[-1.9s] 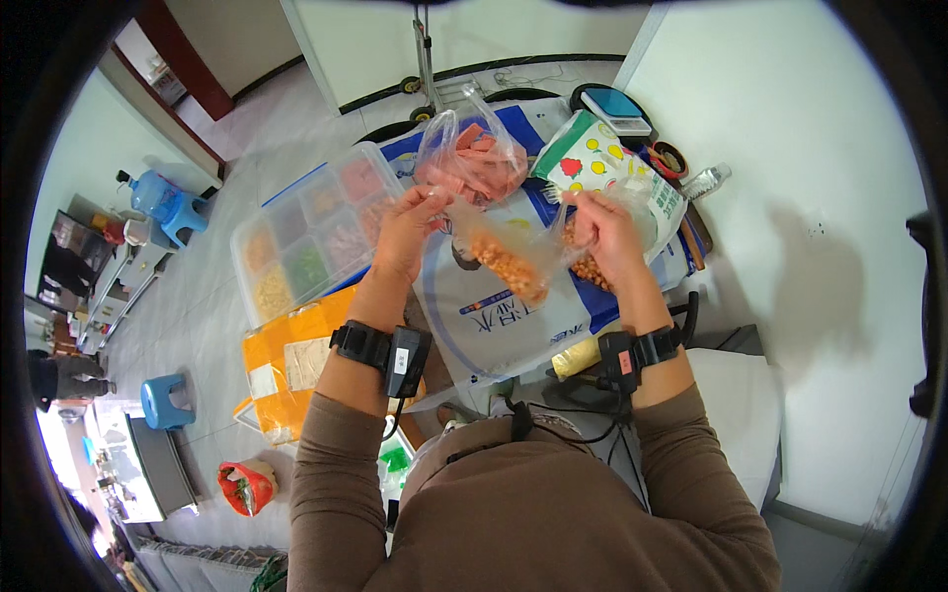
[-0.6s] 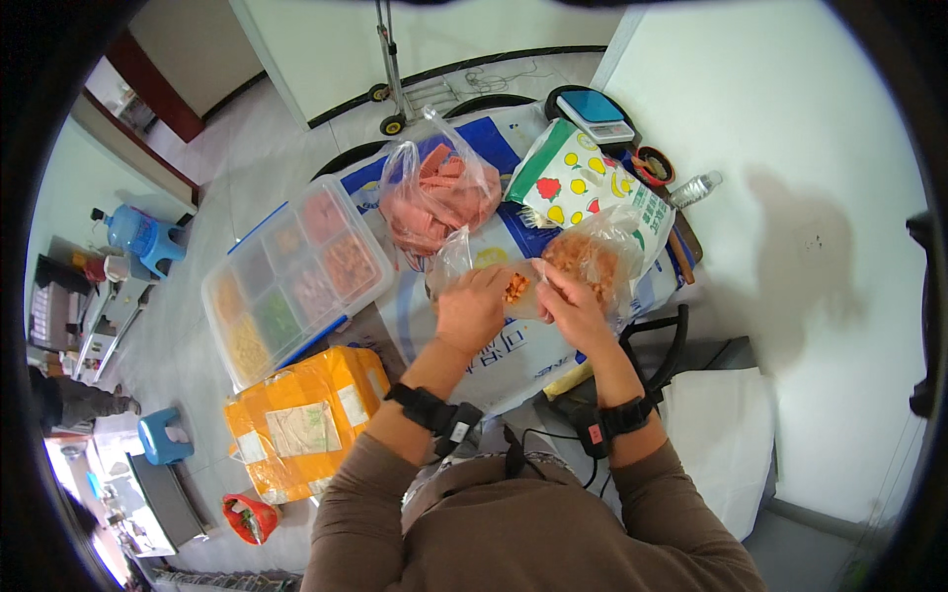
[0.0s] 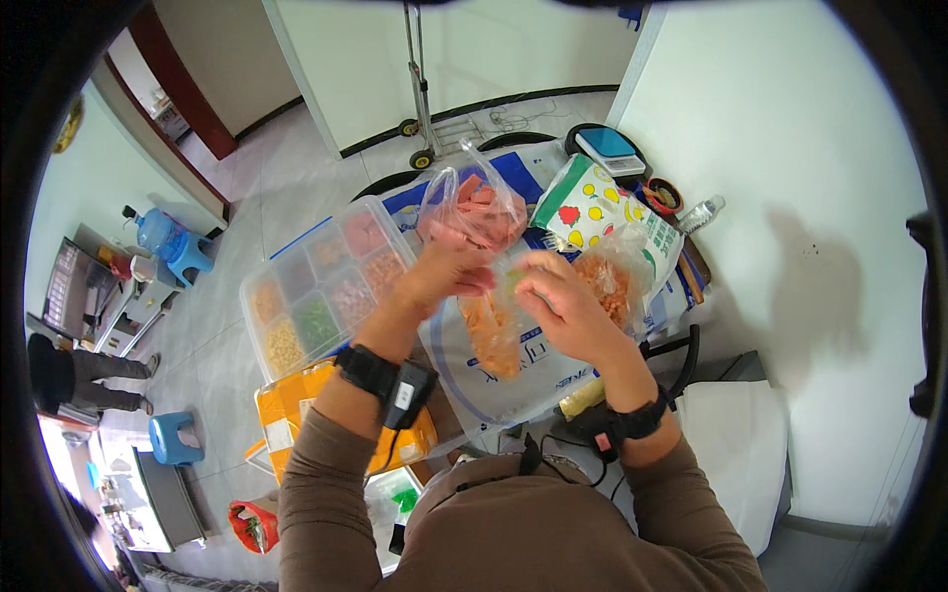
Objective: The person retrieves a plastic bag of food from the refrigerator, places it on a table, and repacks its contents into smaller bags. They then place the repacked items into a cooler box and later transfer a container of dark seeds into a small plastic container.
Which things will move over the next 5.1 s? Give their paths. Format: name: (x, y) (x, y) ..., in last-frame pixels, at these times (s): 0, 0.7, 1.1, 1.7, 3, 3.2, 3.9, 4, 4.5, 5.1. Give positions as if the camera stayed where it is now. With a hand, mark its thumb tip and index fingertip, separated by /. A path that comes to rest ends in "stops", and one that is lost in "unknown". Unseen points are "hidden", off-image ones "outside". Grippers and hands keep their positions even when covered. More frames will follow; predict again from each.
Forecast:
small clear bag of diced sausage: (492, 332) (481, 355) (480, 352) (457, 364) (269, 469) (284, 453) (276, 431) (276, 431) (300, 446) (378, 408)
clear bag of pink ham slices: (474, 213) (474, 213) (474, 213) (474, 213) (474, 213) (474, 213) (463, 230) (462, 230) (467, 221) (467, 221)
foam box wrapped in orange tape: (318, 417) (318, 417) (318, 417) (341, 418) (313, 410) (323, 406) (330, 414) (328, 422) (334, 418) (332, 401)
left hand: (484, 259)/(484, 267) (477, 322)/(473, 326) (457, 329)/(448, 330) (343, 467)/(295, 407) (238, 404)/(212, 381) (233, 409)/(209, 385) (229, 423)/(199, 395) (246, 445)/(205, 429) (293, 424)/(288, 415) (389, 432)/(374, 405)
right hand: (530, 287)/(528, 285) (488, 326)/(492, 319) (523, 351)/(529, 349) (493, 357)/(474, 336) (316, 455)/(291, 434) (331, 463)/(313, 450) (452, 192)/(479, 160) (443, 192)/(460, 168) (376, 393)/(348, 368) (347, 357)/(349, 320)

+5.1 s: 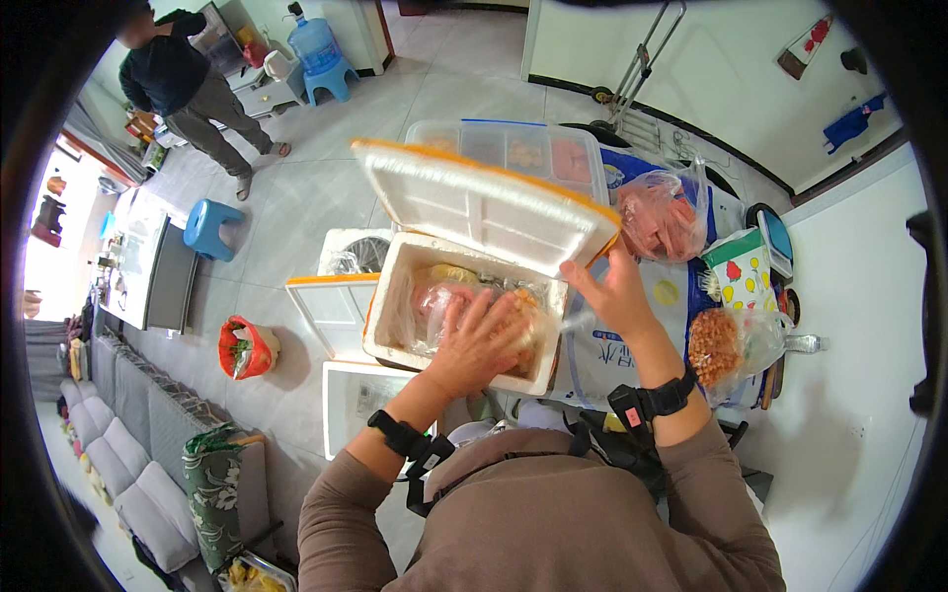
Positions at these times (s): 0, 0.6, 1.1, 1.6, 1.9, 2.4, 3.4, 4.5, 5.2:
small clear bag of diced sausage: (518, 323) (500, 333) (486, 341) hidden hidden hidden hidden hidden hidden
larger clear bag of diced sausage: (726, 343) (726, 343) (726, 343) (726, 343) (726, 343) (722, 339) (750, 341) (665, 336) (652, 318)
foam box wrapped in orange tape: (471, 289) (460, 307) (472, 298) (467, 308) (470, 309) (505, 303) stops
left hand: (508, 351)/(515, 317) (462, 365)/(458, 335) (444, 329)/(438, 308) (332, 340)/(333, 330) (375, 333)/(373, 326) (414, 284)/(400, 248) (783, 294)/(777, 301) (672, 320)/(672, 323) (635, 253)/(624, 249)
right hand: (569, 263)/(577, 231) (570, 300)/(577, 273) (524, 355)/(516, 340) (577, 380)/(571, 363) (534, 366)/(547, 348) (735, 331)/(747, 331) (809, 378)/(813, 361) (690, 329)/(693, 328) (679, 326)/(689, 318)

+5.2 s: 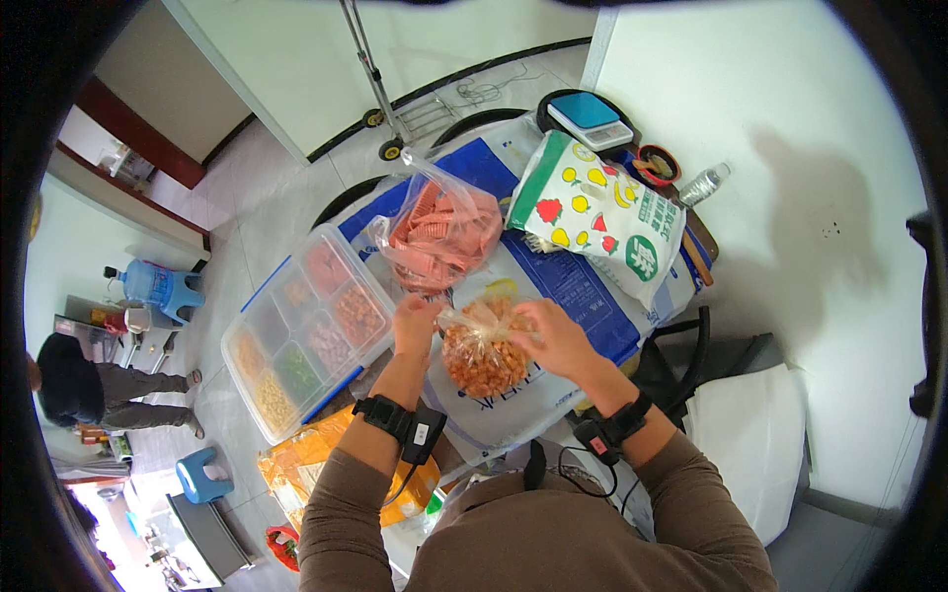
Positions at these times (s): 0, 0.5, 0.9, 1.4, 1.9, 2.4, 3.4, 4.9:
larger clear bag of diced sausage: (484, 354) (486, 349) (486, 349) (486, 349) (486, 349) (486, 349) (486, 349) (499, 380)
clear bag of pink ham slices: (443, 232) (431, 245) (439, 240) (455, 237) (563, 360) (566, 365) (558, 348) (558, 326)
left hand: (433, 298)/(426, 297) (399, 243)/(382, 240) (392, 239)/(362, 243) (348, 204)/(346, 212) (586, 251)/(593, 254) (574, 344)/(570, 337) (520, 326)/(511, 326) (522, 348)/(524, 333)
right hand: (519, 335)/(525, 315) (429, 192)/(443, 155) (450, 186)/(448, 199) (542, 151)/(530, 168) (615, 263)/(624, 270) (562, 311)/(560, 313) (600, 356)/(603, 353) (536, 354)/(540, 346)

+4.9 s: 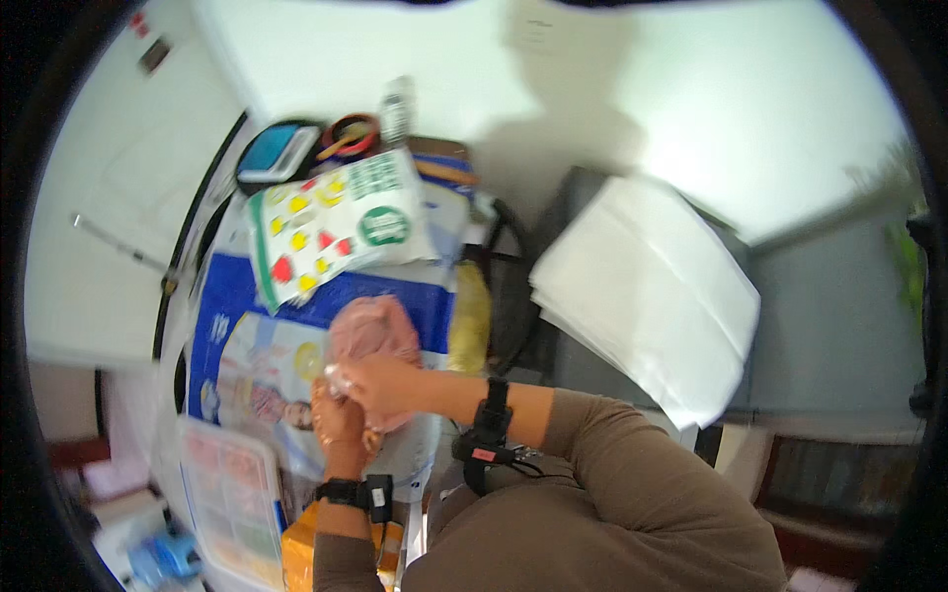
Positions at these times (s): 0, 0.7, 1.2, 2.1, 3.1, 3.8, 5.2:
larger clear bag of diced sausage: (355, 429) (367, 468) (462, 537) (601, 395) hidden hidden hidden
clear bag of pink ham slices: (373, 340) (385, 378) (475, 459) (649, 344) (573, 353) hidden hidden
dark gray chest freezer lid: (592, 318) (621, 340) (624, 336) (692, 239) (685, 240) (655, 312) (636, 276)
white cloth sheet: (652, 296) (654, 296) (647, 295) (757, 264) (785, 239) (690, 282) (651, 257)
left hand: (352, 389)/(346, 374) (322, 388)/(316, 386) (432, 475)/(416, 470) (637, 331)/(631, 322) (568, 351)/(564, 343) (514, 371)/(503, 376) outside
right hand: (348, 394)/(349, 382) (702, 400)/(691, 404) (686, 378)/(675, 375) (827, 294)/(805, 293) (844, 260)/(830, 270) (789, 363)/(766, 361) (722, 374)/(690, 377)

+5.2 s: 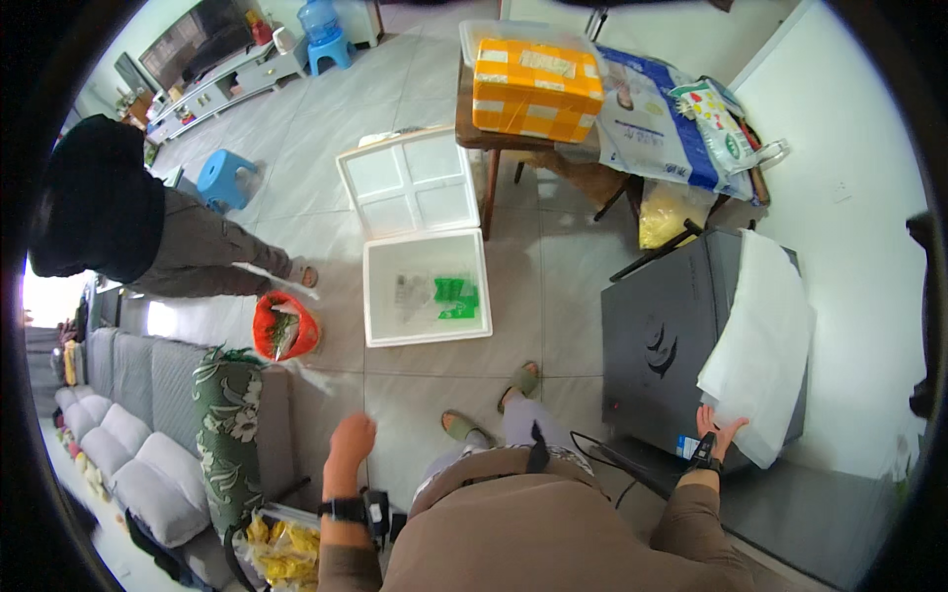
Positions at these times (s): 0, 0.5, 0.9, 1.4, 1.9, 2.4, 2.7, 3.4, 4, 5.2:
foam box wrapped in orange tape: (536, 87) (536, 87) (536, 87) (534, 94) (525, 52) (546, 21) stops
large cooler lid, orange outside and white inside: (409, 184) (409, 184) (409, 184) (409, 184) (409, 184) (409, 184) (409, 184) (409, 184) (409, 180) (412, 251)
left hand: (371, 422)/(366, 428) (333, 409)/(329, 398) (334, 310)/(325, 287) (470, 90)/(455, 98) (463, 35)/(454, 46) (506, 9)/(499, 22) (416, 65)/(403, 79) (312, 399)/(304, 400) (230, 274)/(229, 274) (263, 105)/(267, 104)
right hand: (748, 414)/(718, 408) (659, 360)/(646, 359) (566, 211)/(568, 213) (606, 97)/(604, 113) (583, 65)/(580, 68) (595, 18)/(594, 33) (618, 61)/(604, 72) (391, 119)/(391, 139) (363, 172)/(369, 167) (339, 154)/(337, 165)

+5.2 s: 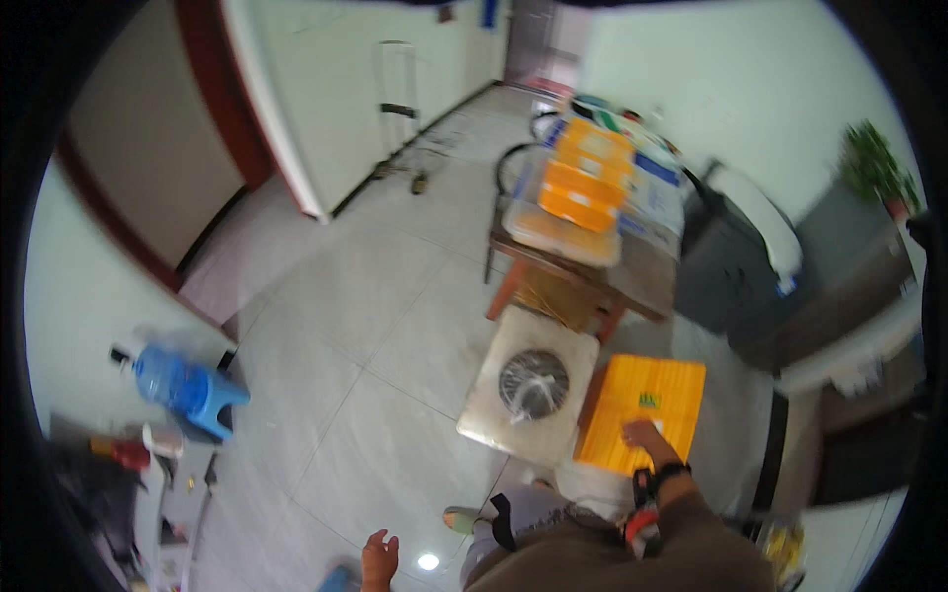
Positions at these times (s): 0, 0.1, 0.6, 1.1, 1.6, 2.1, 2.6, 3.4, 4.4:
left hand: (396, 541)/(385, 534) (377, 530)/(366, 521) (272, 394)/(270, 386) (312, 308)/(317, 303) (340, 198)/(343, 199) (389, 130)/(389, 131) (441, 110)/(440, 113) (484, 99)/(482, 102) (542, 67)/(541, 68)
right hand: (627, 435)/(629, 441) (599, 402)/(598, 411) (409, 240)/(408, 241) (453, 164)/(459, 147) (377, 84)/(370, 94) (415, 11)/(408, 16) (466, 23)/(464, 25) (548, 74)/(542, 80) (601, 47)/(603, 46)

